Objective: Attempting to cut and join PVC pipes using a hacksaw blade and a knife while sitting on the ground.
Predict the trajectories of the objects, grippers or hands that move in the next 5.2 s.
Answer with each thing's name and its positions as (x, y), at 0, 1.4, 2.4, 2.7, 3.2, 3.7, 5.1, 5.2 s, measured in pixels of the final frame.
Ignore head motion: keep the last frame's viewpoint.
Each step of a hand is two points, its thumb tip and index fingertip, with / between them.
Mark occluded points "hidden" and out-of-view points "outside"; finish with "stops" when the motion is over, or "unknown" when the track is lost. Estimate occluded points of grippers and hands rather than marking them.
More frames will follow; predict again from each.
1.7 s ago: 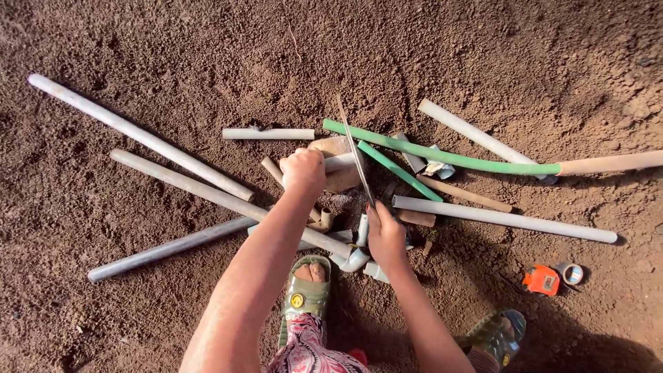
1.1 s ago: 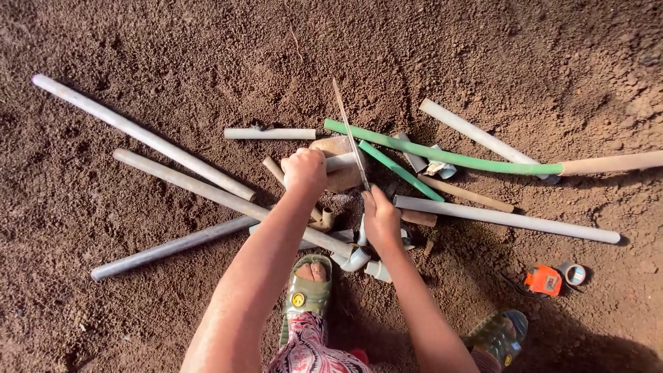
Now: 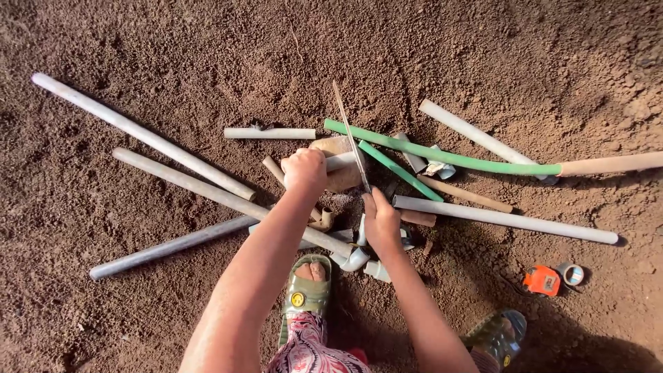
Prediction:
hacksaw blade: (351, 141) (364, 175) (357, 153) (358, 152) (362, 162) (354, 139) (360, 155) (356, 143)
right hand: (363, 197)/(371, 188) (379, 236)/(386, 224) (366, 213)/(371, 200) (367, 212)/(372, 201) (371, 222)/(375, 211) (363, 199)/(373, 189) (371, 211)/(375, 199) (365, 203)/(372, 191)

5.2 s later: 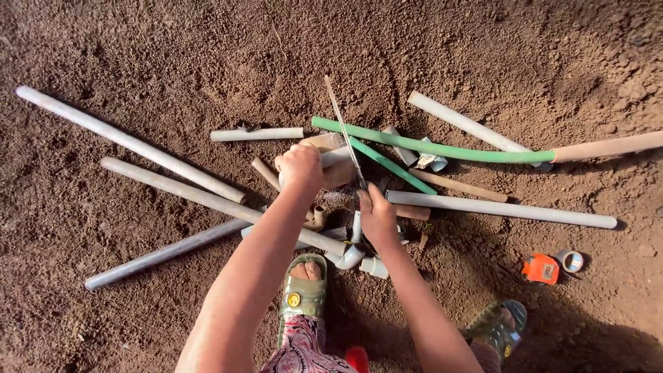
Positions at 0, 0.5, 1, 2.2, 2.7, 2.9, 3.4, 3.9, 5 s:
hacksaw blade: (346, 136) (347, 139) (350, 151) (341, 133) (346, 140) (348, 145) (348, 142) (345, 136) (343, 133)
right hand: (358, 195)/(365, 183) (360, 196)/(365, 186) (364, 208)/(364, 196) (356, 190)/(359, 179) (359, 199)/(362, 188) (362, 206)/(366, 193) (359, 202)/(364, 190) (363, 196)/(366, 182) (361, 190)/(362, 179)

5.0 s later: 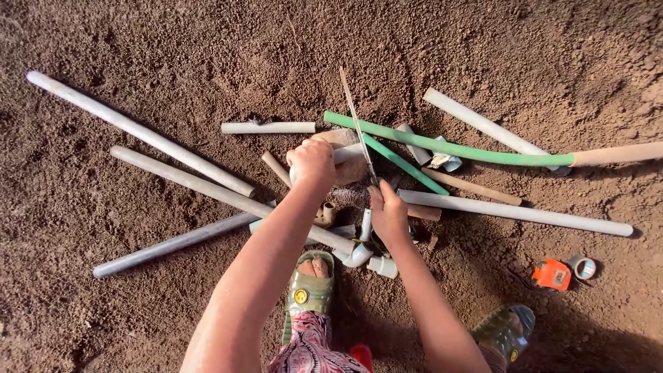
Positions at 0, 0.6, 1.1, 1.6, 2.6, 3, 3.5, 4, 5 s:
hacksaw blade: (358, 128) (360, 131) (362, 137) (364, 146) (364, 139) (371, 168) stops
right hand: (374, 187)/(376, 176) (373, 192)/(377, 180) (373, 200)/(377, 189) (374, 206)/(379, 194) (374, 202)/(375, 191) (380, 228)/(382, 217) (385, 230)/(388, 216) stops

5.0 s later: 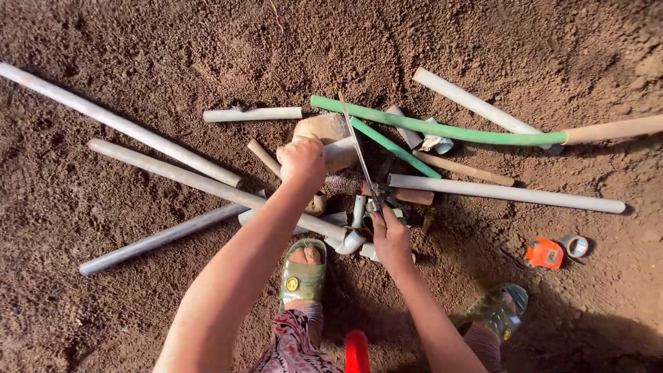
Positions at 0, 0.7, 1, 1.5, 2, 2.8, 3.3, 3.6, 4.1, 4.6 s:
hacksaw blade: (359, 155) (379, 155) (368, 160) (352, 116) (356, 118) (370, 163) (370, 162) (356, 124) (357, 125) (368, 151)
left hand: (308, 154)/(303, 153) (313, 146)/(309, 143) (316, 146)/(312, 140) (314, 146)/(311, 142) (316, 144)/(312, 142) (316, 143)/(312, 142) (314, 141)/(312, 139) stops
right hand: (370, 216)/(375, 203) (396, 218)/(392, 211) (388, 217)/(386, 208) (365, 175)/(369, 170) (363, 182)/(369, 172) (382, 222)/(384, 211) (383, 223)/(385, 212) (373, 185)/(370, 174) (370, 186)/(370, 177) (385, 206)/(382, 199)

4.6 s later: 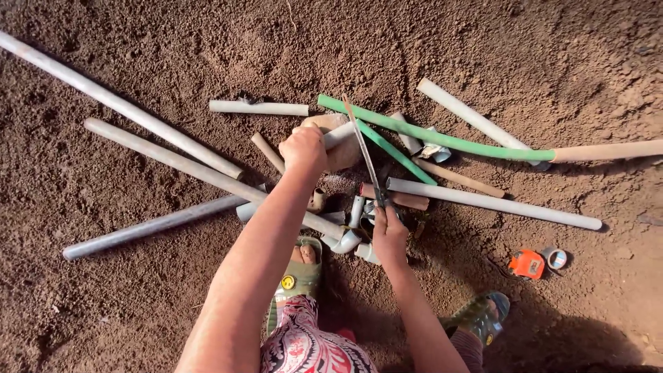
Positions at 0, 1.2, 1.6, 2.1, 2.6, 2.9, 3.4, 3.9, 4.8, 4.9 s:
hacksaw blade: (366, 154) (360, 147) (358, 133) (363, 159) (354, 120) (366, 165) (360, 156) stops
left hand: (311, 141)/(305, 136) (311, 145)/(307, 139) (309, 142)/(306, 137) (309, 142)/(306, 138) (308, 144)/(305, 136) (312, 146)/(309, 141) (306, 144)/(305, 138) (307, 144)/(303, 134) (335, 149)/(327, 132) (334, 149)/(329, 133)
right hand: (379, 210)/(376, 203) (371, 209)/(372, 202) (363, 190)/(361, 192) (366, 216)/(364, 221) (360, 179)/(361, 178) (373, 219)/(368, 223) (364, 209)/(368, 208) (363, 213)/(367, 211) (372, 216)/(376, 210) (373, 220)/(374, 210)

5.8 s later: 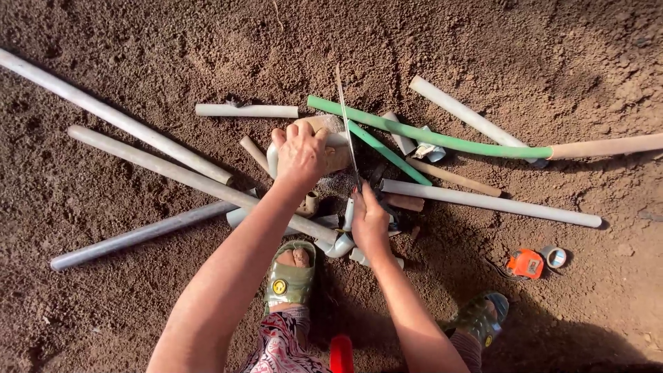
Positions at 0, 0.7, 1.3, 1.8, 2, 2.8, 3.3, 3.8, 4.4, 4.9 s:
hacksaw blade: (348, 130) (353, 100) (357, 168) (353, 163) (347, 126) (349, 125) (354, 154) (376, 145) (350, 171) (355, 169)
right hand: (352, 197)/(357, 180) (351, 177)/(361, 162) (362, 225)/(369, 207) (361, 222)/(367, 202) (355, 193)/(356, 176) (353, 194)/(358, 177) (356, 215)/(364, 198) (381, 218)/(379, 204) (363, 224)/(370, 213) (362, 220)/(370, 209)

